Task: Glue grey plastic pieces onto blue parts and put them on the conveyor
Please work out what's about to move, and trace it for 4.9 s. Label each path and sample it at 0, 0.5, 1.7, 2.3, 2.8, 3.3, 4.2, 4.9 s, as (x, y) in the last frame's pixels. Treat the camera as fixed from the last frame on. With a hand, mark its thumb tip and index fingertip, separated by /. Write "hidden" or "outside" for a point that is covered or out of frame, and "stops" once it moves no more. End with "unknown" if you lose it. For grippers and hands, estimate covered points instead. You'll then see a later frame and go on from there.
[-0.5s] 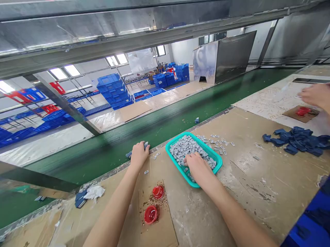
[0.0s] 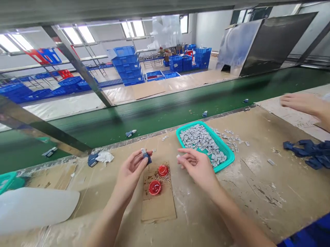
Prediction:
blue part with grey tip: (146, 156) (129, 173) (131, 180) (133, 185) (140, 185) (145, 164) (105, 142) (105, 142)
blue part with grey tip: (205, 114) (205, 114) (205, 114) (205, 114) (205, 114) (205, 114) hidden (128, 177)
small grey plastic piece: (178, 157) (164, 170) (164, 171) (159, 178) (160, 183) (149, 166) hidden hidden
small grey plastic piece: hidden hidden hidden hidden hidden hidden (179, 153) (164, 170)
left hand: (147, 161)/(147, 151) (141, 174)/(136, 166) (149, 178)/(144, 170) (154, 182)/(149, 175) (159, 186)/(156, 179) (150, 168)/(146, 153) (141, 136)/(138, 133) (131, 183)/(128, 172)
right hand: (179, 158)/(177, 154) (162, 168)/(165, 171) (162, 170)/(167, 172) (159, 176)/(163, 179) (157, 182)/(165, 180) (192, 151)/(189, 150) (182, 152)/(180, 153) (162, 170)/(166, 172)

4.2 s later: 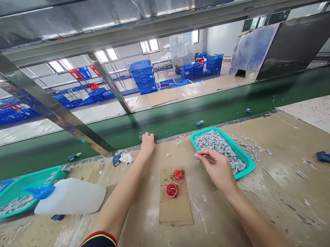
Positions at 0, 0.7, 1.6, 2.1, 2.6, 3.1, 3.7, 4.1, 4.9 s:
blue part with grey tip: hidden (146, 176) (147, 183) (151, 188) (158, 188) (168, 145) (128, 143) stops
blue part with grey tip: (200, 123) (200, 123) (200, 123) (200, 123) (200, 123) (200, 123) (145, 136) (158, 155) (158, 168)
small grey plastic piece: (196, 155) (181, 171) (181, 170) (173, 182) (172, 189) hidden hidden hidden hidden
small grey plastic piece: hidden hidden hidden hidden hidden hidden (198, 153) (182, 170) (180, 170)
left hand: (158, 138)/(155, 135) (153, 179)/(150, 170) (159, 183)/(155, 176) (169, 189)/(164, 181) (173, 193)/(170, 186) (165, 150)/(166, 138) (144, 136)/(143, 131) (159, 158)/(157, 151) (164, 174)/(163, 166)
right hand: (199, 154)/(197, 155) (180, 170)/(183, 173) (181, 170)/(182, 173) (175, 180)/(177, 184) (172, 188)/(177, 188) (213, 159)/(211, 152) (201, 154)/(197, 154) (183, 170)/(183, 172) (180, 169)/(181, 172)

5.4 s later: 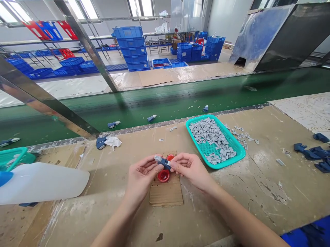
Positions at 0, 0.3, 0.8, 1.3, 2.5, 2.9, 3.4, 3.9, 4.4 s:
blue part with grey tip: (163, 163) (172, 163) (165, 113) (109, 125) stops
blue part with grey tip: (152, 118) (152, 118) (152, 118) hidden (160, 166) (169, 167) (157, 118) (52, 131) (52, 131)
blue part with grey tip: (206, 108) (206, 108) (206, 108) (206, 108) (206, 108) (206, 108) (178, 115) (158, 120) (142, 124)
small grey plastic piece: hidden hidden hidden hidden (172, 158) (169, 167) hidden hidden hidden
left hand: (163, 166)/(161, 156) (170, 167)/(171, 157) (158, 117)/(158, 111) unknown
right hand: (169, 163)/(171, 165) (170, 165)/(175, 162) (212, 154)/(210, 151) (212, 148)/(203, 146) (173, 157)/(174, 160) (168, 165)/(174, 167) (209, 144)/(209, 138) (211, 145)/(208, 144) (202, 144)/(202, 145)

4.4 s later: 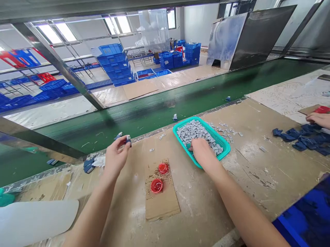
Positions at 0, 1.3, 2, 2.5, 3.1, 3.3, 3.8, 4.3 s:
blue part with grey tip: (127, 141) (145, 177) (149, 174) (133, 130) (118, 138) stops
blue part with grey tip: (175, 118) (175, 118) (175, 118) (146, 127) (109, 138) (128, 145) (138, 171) (151, 173)
small grey plastic piece: hidden hidden hidden hidden (179, 149) (167, 163) (163, 167) (158, 172)
left hand: (130, 142)/(129, 137) (152, 179)/(145, 173) (157, 177)/(153, 168) (139, 132)/(134, 129) (119, 139)/(115, 138) (131, 146)/(128, 140) (140, 174)/(134, 169) (153, 178)/(146, 171)
right hand: (192, 148)/(193, 149) (162, 166)/(163, 168) (160, 171)/(164, 167) (193, 148)/(193, 147) (180, 150)/(180, 152) (168, 162)/(169, 163) (163, 165)/(167, 168) (158, 168)/(162, 172)

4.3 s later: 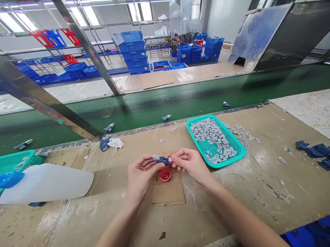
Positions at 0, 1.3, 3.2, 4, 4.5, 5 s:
blue part with grey tip: (161, 160) (172, 165) (51, 133) stops
blue part with grey tip: (166, 118) (166, 118) hidden (114, 123) (124, 126) (138, 130)
blue part with grey tip: (226, 104) (226, 104) (226, 104) (226, 104) (147, 119) (149, 128)
small grey plastic piece: hidden hidden (210, 137) (209, 136) (204, 139) (182, 154)
left hand: (164, 165)/(158, 157) (170, 171)/(170, 166) (125, 120)/(119, 119) (117, 124)/(108, 116) (148, 125)/(146, 120) (142, 133)/(142, 135)
right hand: (172, 156)/(174, 161) (176, 160)/(175, 162) (209, 138)/(208, 140) (209, 136)/(209, 139) (206, 139)/(201, 141) (183, 154)/(184, 156)

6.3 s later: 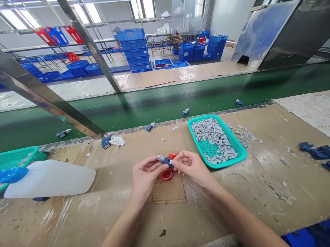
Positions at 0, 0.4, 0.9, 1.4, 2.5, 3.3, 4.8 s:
blue part with grey tip: (166, 161) (170, 156) (145, 110) (147, 111) (125, 119) (125, 119) hidden
blue part with grey tip: (186, 112) (186, 112) (186, 112) (186, 112) (158, 124) hidden (122, 126)
small grey plastic piece: hidden hidden hidden hidden (190, 147) (175, 156) hidden
left hand: (169, 165)/(164, 158) (174, 166)/(170, 152) (150, 114)/(146, 105) (149, 115)/(149, 112) (152, 128)/(148, 130) (154, 156)/(149, 146) (149, 125)/(149, 122)
right hand: (171, 161)/(175, 164) (172, 160)/(175, 162) (204, 150)/(205, 149) (209, 151)/(207, 155) (193, 147)/(189, 147) (175, 154)/(177, 157) unknown

